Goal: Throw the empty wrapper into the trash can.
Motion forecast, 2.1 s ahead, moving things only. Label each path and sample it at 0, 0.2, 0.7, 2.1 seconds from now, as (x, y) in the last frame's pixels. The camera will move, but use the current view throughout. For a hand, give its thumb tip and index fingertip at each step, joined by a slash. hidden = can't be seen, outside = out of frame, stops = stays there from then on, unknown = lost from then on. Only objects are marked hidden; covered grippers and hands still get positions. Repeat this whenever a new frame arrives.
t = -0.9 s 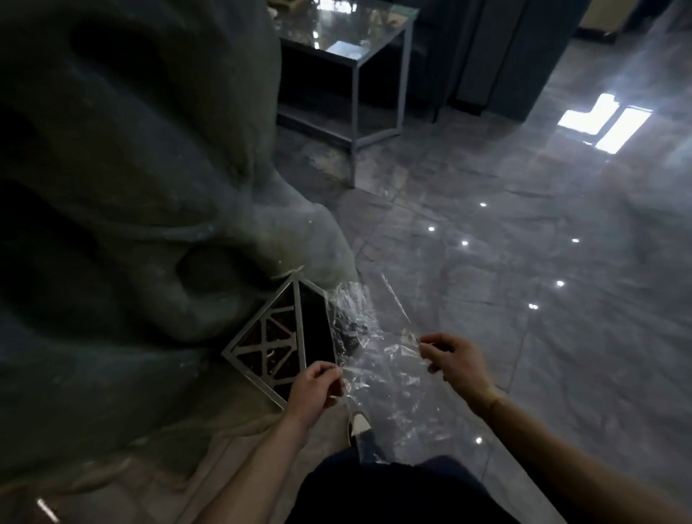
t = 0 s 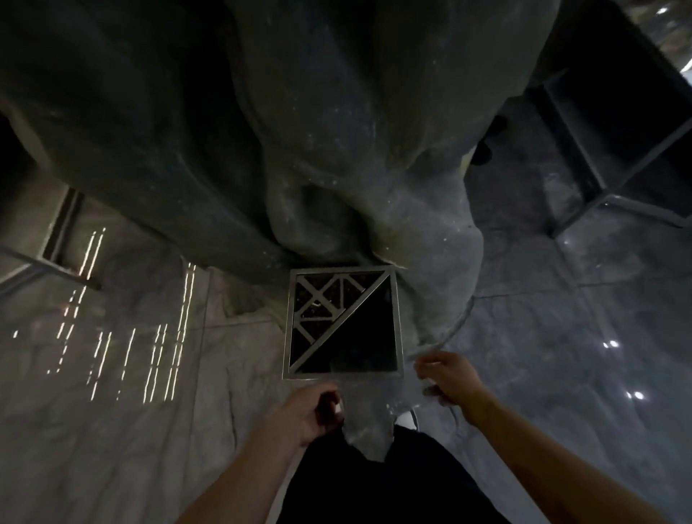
clear plastic wrapper: (373, 405) (367, 398) (355, 366) (336, 365)
left hand: (340, 392)/(338, 393) (333, 382)/(331, 386) (316, 358)/(318, 365) (312, 393)/(302, 355)
right hand: (417, 365)/(414, 363) (408, 359)/(405, 349) (394, 359)/(388, 358) (373, 382)/(367, 346)

